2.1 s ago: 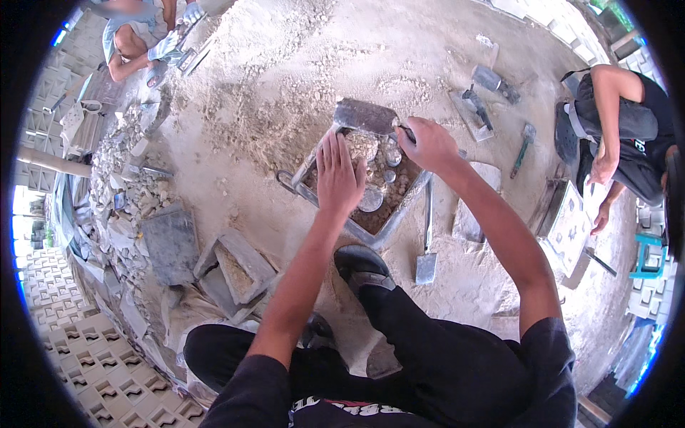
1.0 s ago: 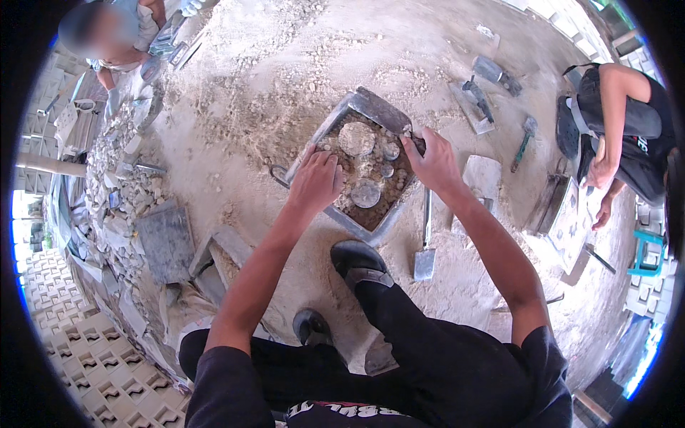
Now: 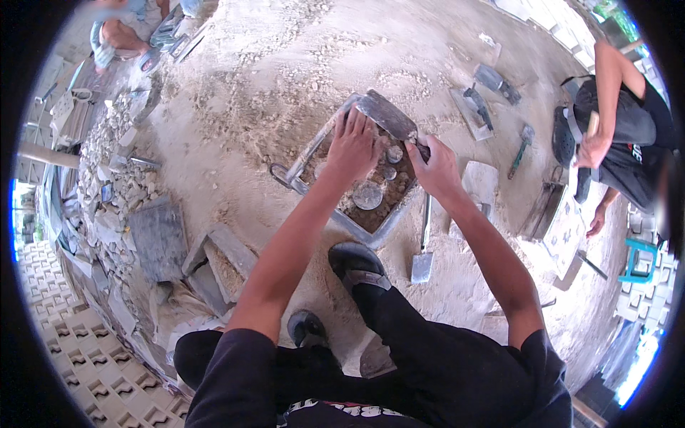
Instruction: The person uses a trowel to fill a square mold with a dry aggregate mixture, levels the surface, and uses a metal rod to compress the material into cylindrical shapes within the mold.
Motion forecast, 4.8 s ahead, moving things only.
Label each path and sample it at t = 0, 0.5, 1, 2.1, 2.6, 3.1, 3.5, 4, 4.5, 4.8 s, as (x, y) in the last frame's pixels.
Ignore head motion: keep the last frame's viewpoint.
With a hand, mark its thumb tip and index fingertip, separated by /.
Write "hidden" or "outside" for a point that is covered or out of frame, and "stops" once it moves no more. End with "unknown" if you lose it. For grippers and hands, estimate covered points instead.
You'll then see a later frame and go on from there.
flat-bladed metal trowel: (394, 121) (403, 124) (395, 128) (385, 135) (393, 125) (405, 117) (415, 119) (410, 121) (411, 122) (413, 127)
left hand: (383, 139)/(369, 116) (358, 180)/(340, 156) (373, 209)/(351, 191) (362, 237)/(354, 209) (386, 240)/(376, 227) (403, 197)/(393, 185) (354, 151)/(345, 129) (385, 132)/(371, 136) (407, 163)/(400, 156) (393, 157)/(392, 141)
right hand: (411, 146)/(422, 147) (417, 150)/(426, 151) (409, 154)/(419, 155) (399, 160)/(410, 160) (408, 151)/(418, 152) (419, 145)/(428, 148) (425, 146)/(436, 149) (422, 148)/(433, 151) (423, 150)/(433, 151) (424, 155)/(433, 156)

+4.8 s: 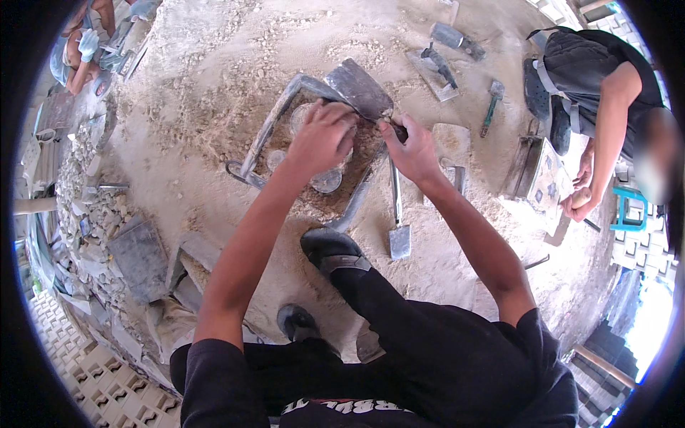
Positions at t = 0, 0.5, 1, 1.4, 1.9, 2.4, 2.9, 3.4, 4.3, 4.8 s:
flat-bladed metal trowel: (366, 96) (360, 97) (358, 96) (359, 98) (359, 100) (356, 100) (355, 105) (352, 107) (342, 111) (352, 110)
left hand: (350, 132)/(347, 115) (316, 168)/(308, 140) (332, 128)/(314, 100) (351, 175)/(336, 151) (328, 185)/(321, 148) (323, 186)/(319, 157) (325, 218)/(322, 194) (277, 198)/(277, 178) (315, 170)/(303, 152) (329, 224)/(326, 202)
right hand: (382, 125)/(394, 124) (375, 125)/(390, 127) (376, 125)/(389, 128) (376, 129)/(389, 127) (376, 129)/(390, 127) (373, 129)/(386, 130) (373, 134)/(386, 132) (371, 137)/(386, 136) (365, 139)/(379, 140) (372, 139)/(385, 138)

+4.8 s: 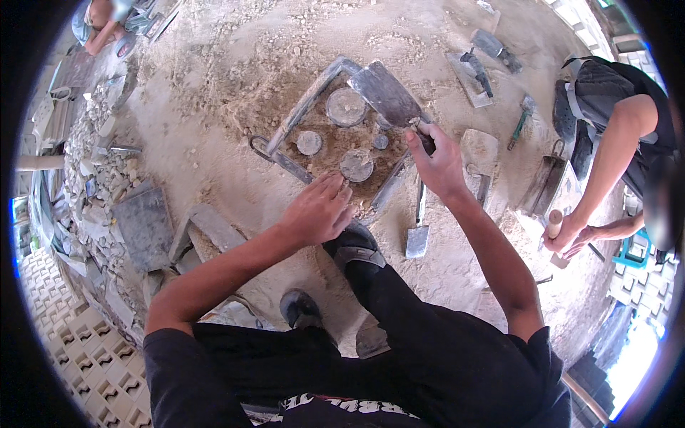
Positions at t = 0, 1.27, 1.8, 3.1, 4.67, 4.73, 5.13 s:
flat-bladed metal trowel: (392, 101) (415, 88) (415, 86) (382, 64) stops
metal tamping rod with flat head: (421, 202) (421, 202) (421, 202) (419, 197) (447, 83) (446, 76) (451, 81)
left hand: (351, 214)/(351, 191) (413, 154)/(410, 129) (375, 109)/(377, 95) (404, 156)/(404, 123) (308, 106)/(289, 118) (310, 107)/(292, 119) (305, 101)/(294, 118)
right hand: (408, 134)/(419, 134) (428, 121)/(439, 128) (426, 122)/(436, 126) (409, 156)/(416, 162) (410, 90)/(428, 108) (405, 85)/(422, 103) (403, 67)/(424, 94)

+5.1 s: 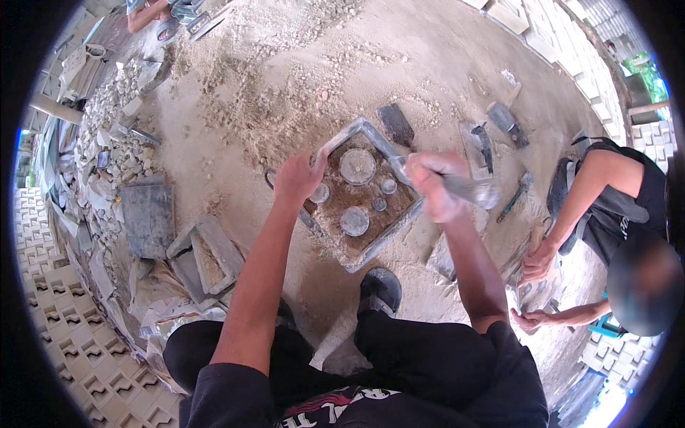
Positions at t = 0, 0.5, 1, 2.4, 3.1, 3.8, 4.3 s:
metal tamping rod with flat head: (445, 183) (411, 131) (383, 121) (428, 182) (456, 234) (414, 256) (431, 215)
left hand: (323, 148)/(309, 159) (314, 143)/(305, 162) (316, 142)/(305, 161) (317, 140)/(307, 159) (324, 142)/(313, 138) (351, 310)/(328, 236) (376, 227)/(336, 172)
right hand: (412, 154)/(425, 178) (374, 116)/(380, 134) (354, 119)/(365, 135) (404, 172)/(411, 191) (422, 175)/(427, 204) (438, 113)/(430, 149) (474, 121)/(455, 138)

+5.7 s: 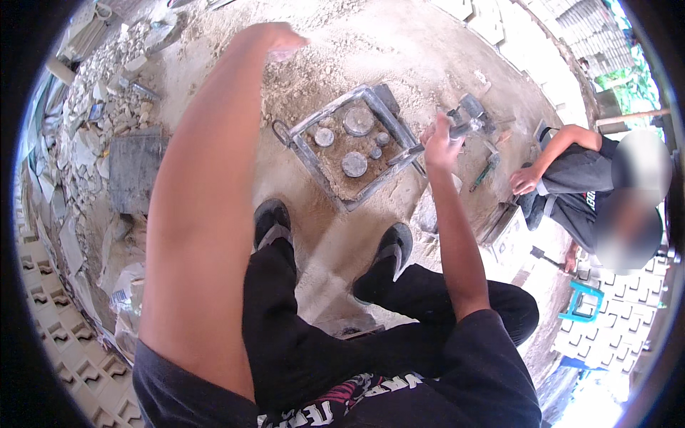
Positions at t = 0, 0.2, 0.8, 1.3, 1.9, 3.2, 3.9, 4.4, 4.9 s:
metal tamping rod with flat head: (428, 146) (429, 150) (426, 142) (408, 165) (401, 148) (396, 139) (412, 151) (393, 168) (397, 154)
left hand: (301, 48)/(283, 45) (336, 41)/(315, 41) (315, 47)/(297, 43) (333, 38)/(314, 28) (308, 39)/(292, 34) (296, 34)/(278, 29) (287, 35)/(271, 36) (303, 36)/(288, 31) (297, 35)/(282, 29)
right hand: (443, 101)/(446, 119) (445, 109)/(438, 130) (435, 102)/(430, 123) (418, 131)/(413, 154) (400, 130)/(392, 148) (402, 114)/(394, 131) (417, 119)/(412, 139) (390, 133)/(382, 157) (411, 113)/(400, 146)

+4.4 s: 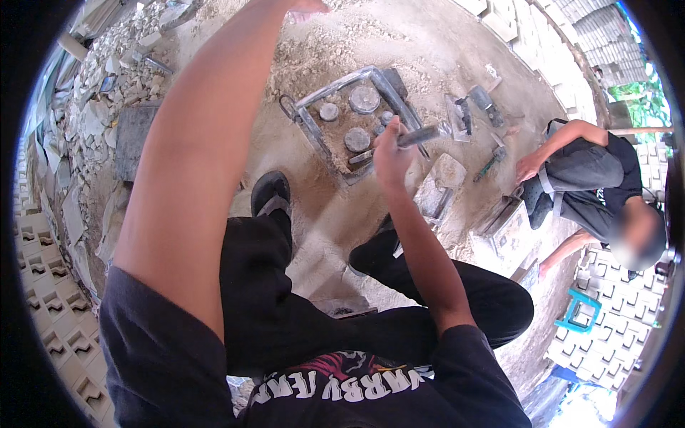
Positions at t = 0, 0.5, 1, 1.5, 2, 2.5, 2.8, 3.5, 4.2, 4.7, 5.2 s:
metal tamping rod with flat head: (394, 144) (397, 127) (375, 138) (362, 115) (362, 99) (332, 69) (350, 96) (375, 127) (372, 142) (379, 148) (392, 149)
left hand: (314, 17)/(300, 12) (308, 15)/(294, 10) (307, 21)/(295, 17) (300, 16)/(292, 12) (321, 14)/(301, 14) (305, 16)/(285, 17) (303, 17)/(285, 17) (295, 13)/(290, 10) (304, 22)/(297, 16) (305, 16)/(299, 1) outside
right hand: (393, 110)/(383, 133) (413, 89)/(400, 120) (405, 81)/(390, 123) (374, 61)/(366, 98) (348, 54)/(343, 86) (313, 42)/(311, 76) (326, 65)/(323, 94) (372, 96)/(365, 124) (371, 110)/(367, 136) (378, 115)/(375, 141) (384, 110)/(376, 142)

